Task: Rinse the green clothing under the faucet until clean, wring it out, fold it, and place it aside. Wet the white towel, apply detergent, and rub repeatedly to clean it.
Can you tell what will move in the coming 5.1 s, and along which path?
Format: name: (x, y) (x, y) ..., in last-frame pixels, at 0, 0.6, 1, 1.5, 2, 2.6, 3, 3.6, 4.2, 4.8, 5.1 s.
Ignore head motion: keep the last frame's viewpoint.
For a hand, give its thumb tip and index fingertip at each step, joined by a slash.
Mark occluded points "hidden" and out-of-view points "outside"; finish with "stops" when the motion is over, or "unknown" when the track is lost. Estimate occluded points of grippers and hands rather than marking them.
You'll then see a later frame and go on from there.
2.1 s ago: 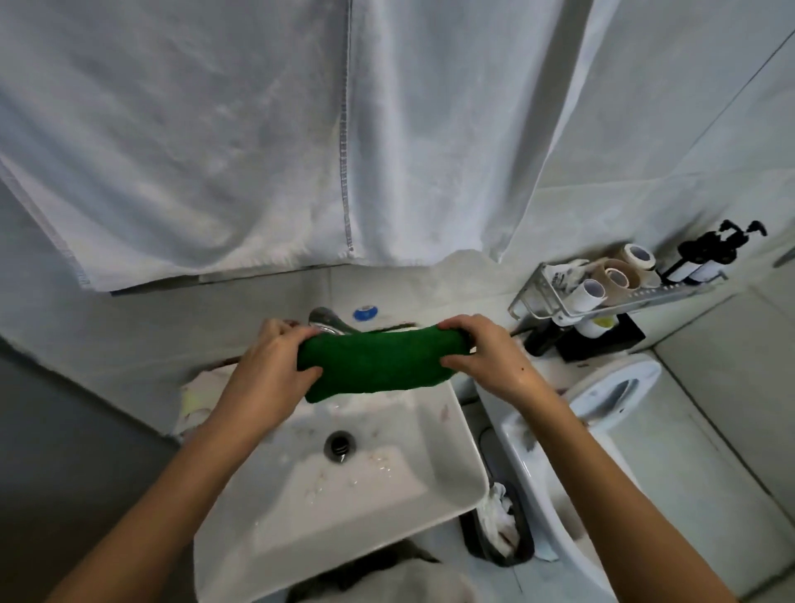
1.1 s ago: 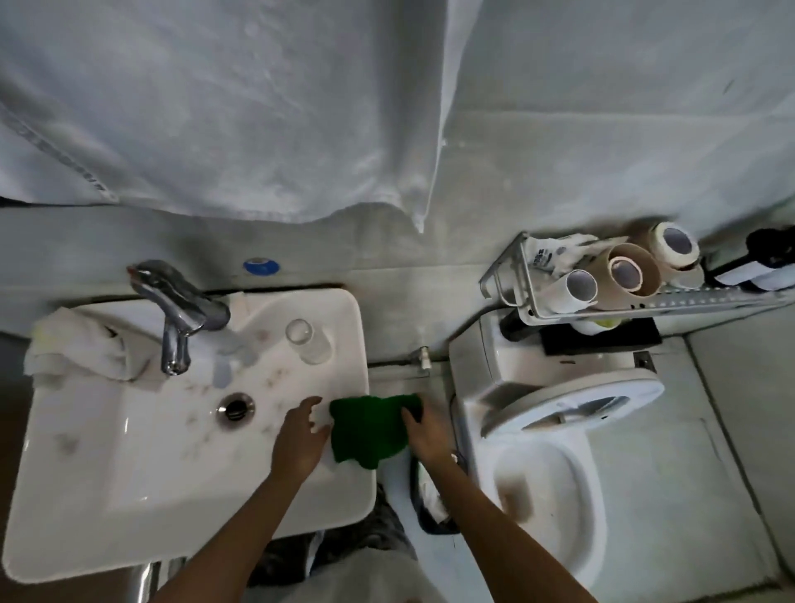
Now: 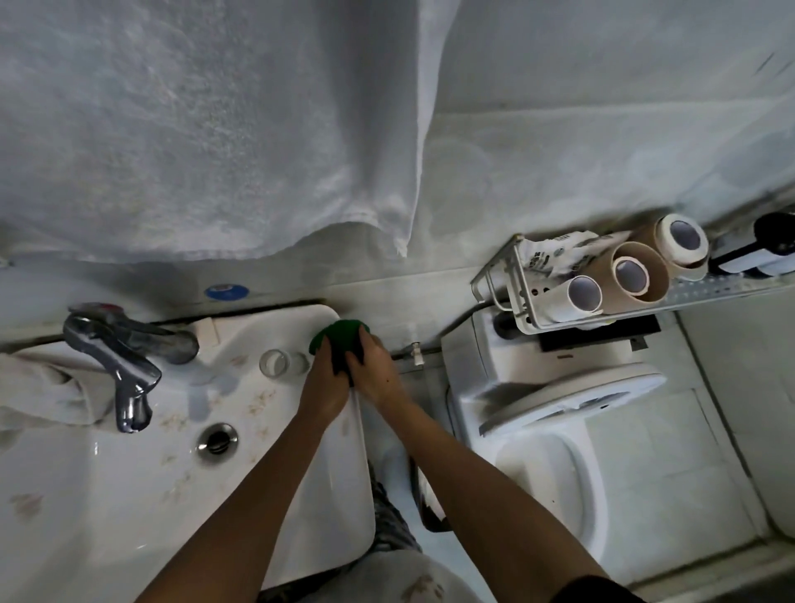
white towel with yellow patch: (43, 393) (43, 393) (43, 393) (63, 389) (27, 420) (149, 472) (179, 450) (176, 458) (145, 491) (85, 511) (45, 533)
clear detergent bottle: (283, 364) (283, 364) (283, 364) (283, 364) (283, 364) (283, 364) (283, 364) (283, 364) (281, 366) (143, 507) (142, 554)
left hand: (345, 358)/(331, 330) (315, 415)/(311, 382) (91, 476)/(95, 456) (15, 384)/outside outside (112, 481)/(136, 448) (163, 453)/(172, 423) (158, 461)/(172, 428) (118, 513)/(134, 463) (44, 545)/(73, 467) (5, 571)/(29, 488)
right hand: (350, 353)/(364, 325) (345, 395)/(349, 367) (257, 468)/(257, 449) (146, 525)/(146, 511) (139, 498)/(138, 485) (175, 416)/(182, 392) (137, 369)/(144, 342) (148, 374)/(148, 349) (251, 370)/(278, 349) (80, 479)/(120, 428) (22, 548)/(41, 490)

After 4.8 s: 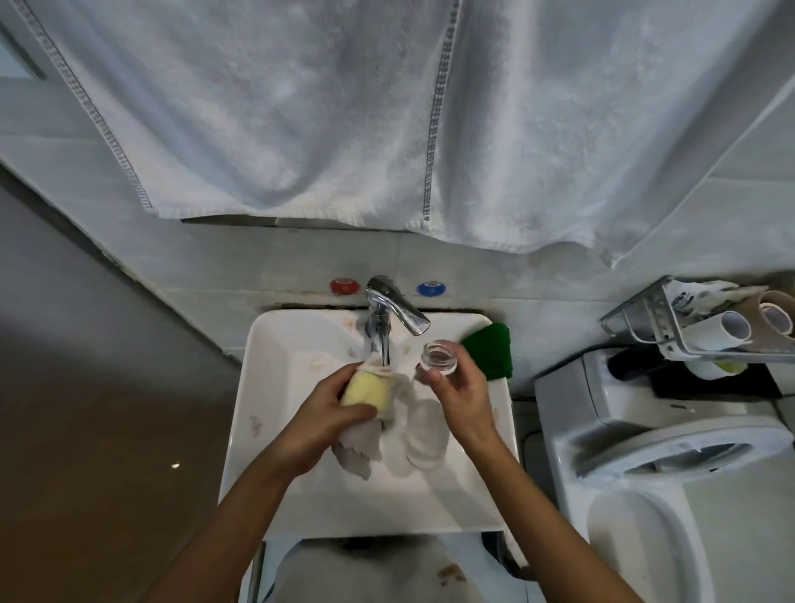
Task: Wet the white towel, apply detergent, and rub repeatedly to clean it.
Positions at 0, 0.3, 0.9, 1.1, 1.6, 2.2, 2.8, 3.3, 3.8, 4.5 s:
white towel with yellow patch: (365, 410) (356, 414) (358, 420) (360, 420) (366, 424) (362, 405) (374, 396) (376, 397) (359, 381) (362, 365)
clear detergent bottle: (430, 404) (432, 433) (404, 400) (405, 402) (408, 400) (430, 386) (450, 352) stops
left hand: (376, 411)/(382, 371) (373, 413)/(382, 369) (381, 417)/(383, 374) (383, 420)/(385, 379) (385, 421)/(391, 382) (364, 404)/(369, 367) (374, 402)/(381, 365) (375, 397)/(390, 359) (348, 380)/(319, 371) (352, 356)/(351, 359)
right hand: (420, 366)/(426, 346) (380, 403)/(376, 376) (365, 412)/(374, 372) (364, 413)/(375, 375) (364, 414)/(380, 375) (413, 375)/(427, 354) (442, 346)/(456, 330) (411, 368)/(414, 339) (372, 394)/(381, 389) (383, 332)/(373, 355)

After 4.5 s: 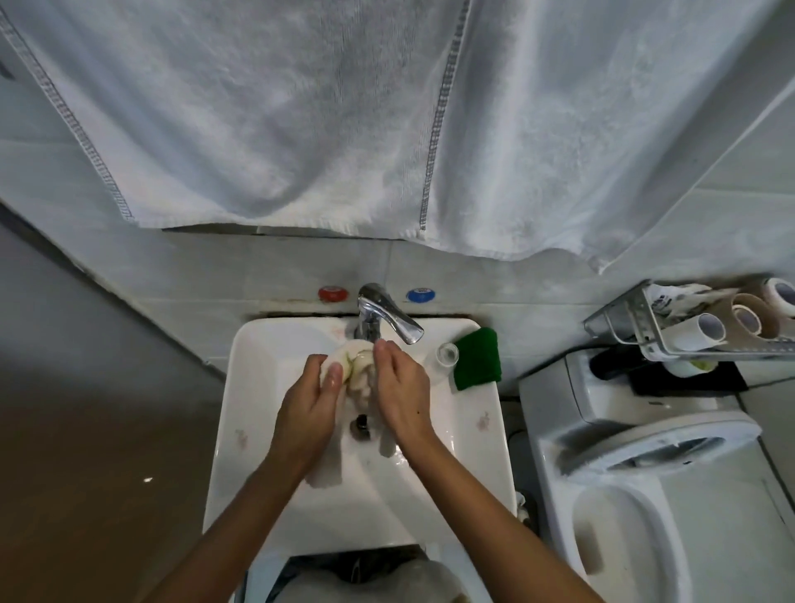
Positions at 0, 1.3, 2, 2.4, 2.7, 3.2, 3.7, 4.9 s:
white towel with yellow patch: (356, 375) (348, 357) (341, 343) (344, 376) (341, 379) (350, 394) (348, 389) (343, 383)
left hand: (347, 367)/(345, 370) (338, 343)/(352, 360) (338, 331)/(351, 355) (326, 333)/(323, 345) (313, 374)/(304, 363) (312, 410)/(308, 401) (328, 378)/(321, 394) (321, 358)/(329, 382)
right hand: (378, 341)/(367, 365) (349, 332)/(342, 344) (352, 328)/(344, 341) (366, 344)/(375, 369) (369, 394)/(384, 386) (390, 404)/(386, 393) (370, 374)/(388, 385) (338, 348)/(342, 358)

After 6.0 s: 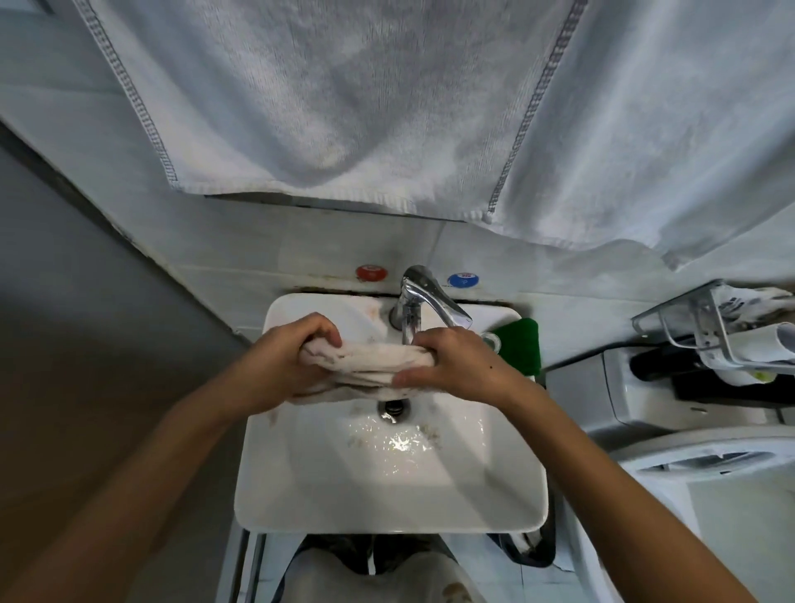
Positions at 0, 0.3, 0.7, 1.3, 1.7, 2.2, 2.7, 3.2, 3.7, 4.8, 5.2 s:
white towel with yellow patch: (364, 370) (371, 388) (362, 386) (374, 392) (378, 391) (377, 376) (379, 335) (387, 334) (365, 356) (368, 363) (377, 362)
left hand: (335, 368)/(341, 347) (333, 383)/(324, 389) (347, 397)/(339, 385) (360, 383)/(336, 394) (351, 407)/(335, 400) (365, 365)/(353, 373) (365, 316)/(378, 339) (366, 324)/(381, 350) (348, 308)/(363, 334) (344, 298)/(349, 334) (359, 322)/(341, 333)
right hand: (387, 375)/(414, 368) (404, 393)/(413, 366) (400, 376)/(405, 367) (394, 376)/(416, 373) (395, 411)/(415, 395) (395, 357)/(399, 366) (379, 313)/(376, 336) (390, 312)/(382, 332) (376, 328)/(361, 345) (376, 323)/(362, 350) (390, 387)/(401, 371)

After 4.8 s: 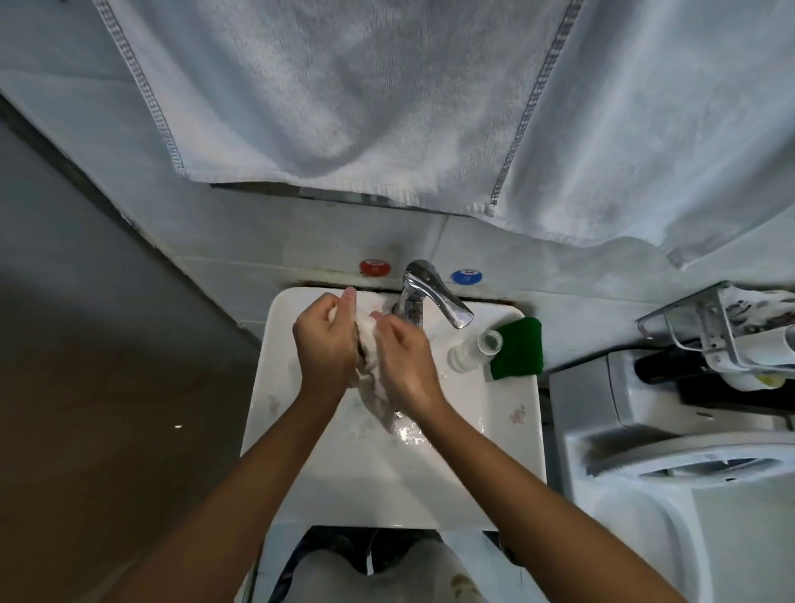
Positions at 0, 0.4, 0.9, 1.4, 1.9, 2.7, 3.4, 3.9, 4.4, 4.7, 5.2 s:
white towel with yellow patch: (368, 354) (378, 354) (380, 375) (381, 354) (391, 333) (380, 361) (372, 335) (390, 327) (362, 339) (367, 340) (382, 327)
left hand: (346, 289)/(350, 325) (360, 314)/(342, 324) (353, 387)/(362, 314) (349, 330)/(353, 340) (406, 357)/(379, 297) (342, 339)/(355, 331) (364, 286)/(369, 310) (375, 294)/(380, 319) (349, 293)/(351, 319) (358, 332)/(356, 318) (380, 333)/(372, 326)
right hand: (377, 315)/(363, 341) (390, 379)/(401, 363) (406, 389)/(398, 348) (415, 341)/(401, 341) (413, 291)/(405, 292) (399, 388)/(396, 370) (379, 300)/(374, 309) (381, 304)/(374, 313) (366, 308)/(362, 331) (376, 291)/(388, 300) (382, 291)/(397, 276)

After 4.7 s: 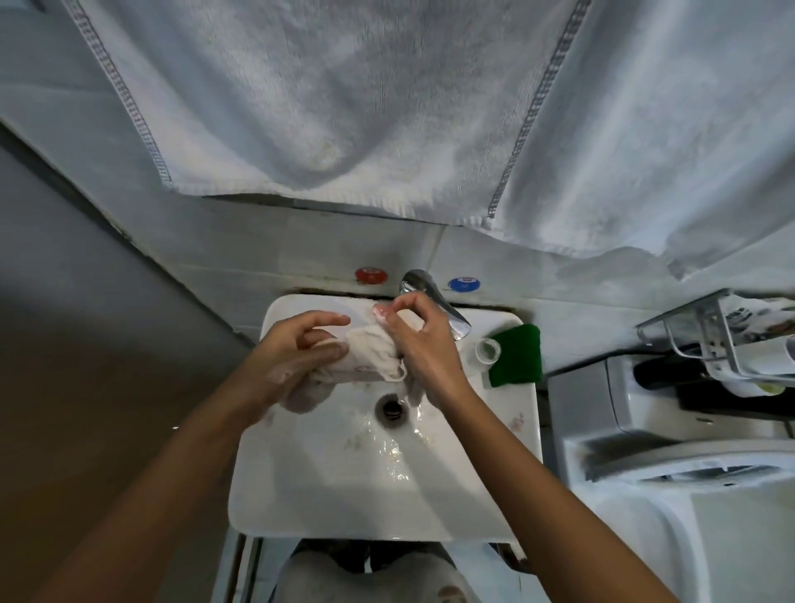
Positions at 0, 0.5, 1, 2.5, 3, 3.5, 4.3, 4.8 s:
white towel with yellow patch: (363, 354) (377, 342) (371, 345) (390, 341) (359, 350) (340, 353) (349, 363) (359, 418)
left hand: (353, 347)/(351, 332) (375, 348)/(367, 341) (374, 347)/(361, 336) (386, 393)/(378, 345) (324, 356)/(316, 351) (311, 331)/(302, 312) (329, 314)/(338, 344) (340, 308)/(345, 347)
right hand: (372, 305)/(384, 314) (378, 305)/(393, 288) (391, 346)/(370, 345) (427, 273)/(398, 271) (392, 368)/(415, 313) (383, 343)/(387, 345) (356, 336)/(349, 351) (358, 314)/(349, 335)

